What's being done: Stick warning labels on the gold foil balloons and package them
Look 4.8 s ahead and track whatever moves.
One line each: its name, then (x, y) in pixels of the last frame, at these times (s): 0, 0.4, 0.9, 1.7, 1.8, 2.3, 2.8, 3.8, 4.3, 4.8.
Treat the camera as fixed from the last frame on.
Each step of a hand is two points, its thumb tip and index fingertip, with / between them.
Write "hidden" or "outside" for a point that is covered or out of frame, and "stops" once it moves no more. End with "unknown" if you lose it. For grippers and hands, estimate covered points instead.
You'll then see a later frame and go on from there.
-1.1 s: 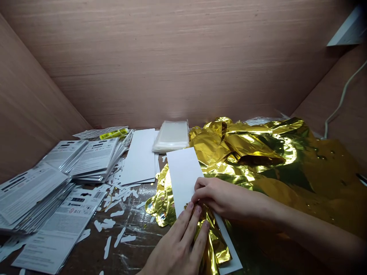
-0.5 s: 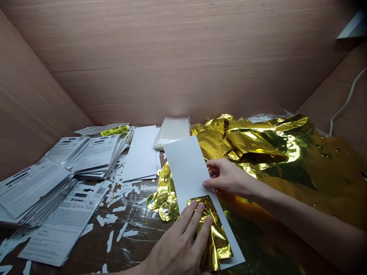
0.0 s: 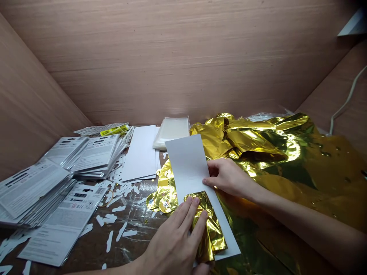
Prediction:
white folding packaging card with printed warnings: (196, 186) (196, 186) (199, 184) (207, 220) (207, 221) (207, 230) (206, 232) (201, 175) (194, 156) (194, 174)
folded gold foil balloon: (207, 225) (206, 224) (206, 227) (206, 254) (205, 256) hidden hidden hidden hidden hidden
left hand: (206, 264)/(207, 214) (206, 264)/(207, 213) (207, 268)/(207, 213) (207, 267)/(218, 245) (209, 267)/(220, 246) (205, 273)/(215, 248) (192, 202)/(193, 190) (182, 159)/(187, 165) (171, 153)/(178, 156) (172, 179)/(180, 169)
right hand: (207, 180)/(207, 180) (213, 180)/(212, 183) (214, 182)/(217, 185) (217, 193)/(217, 199) (215, 198)/(218, 201) (214, 227)/(216, 202) (213, 229)/(197, 192) (211, 174)/(213, 175) (208, 155)/(218, 171) (214, 165)/(225, 180)

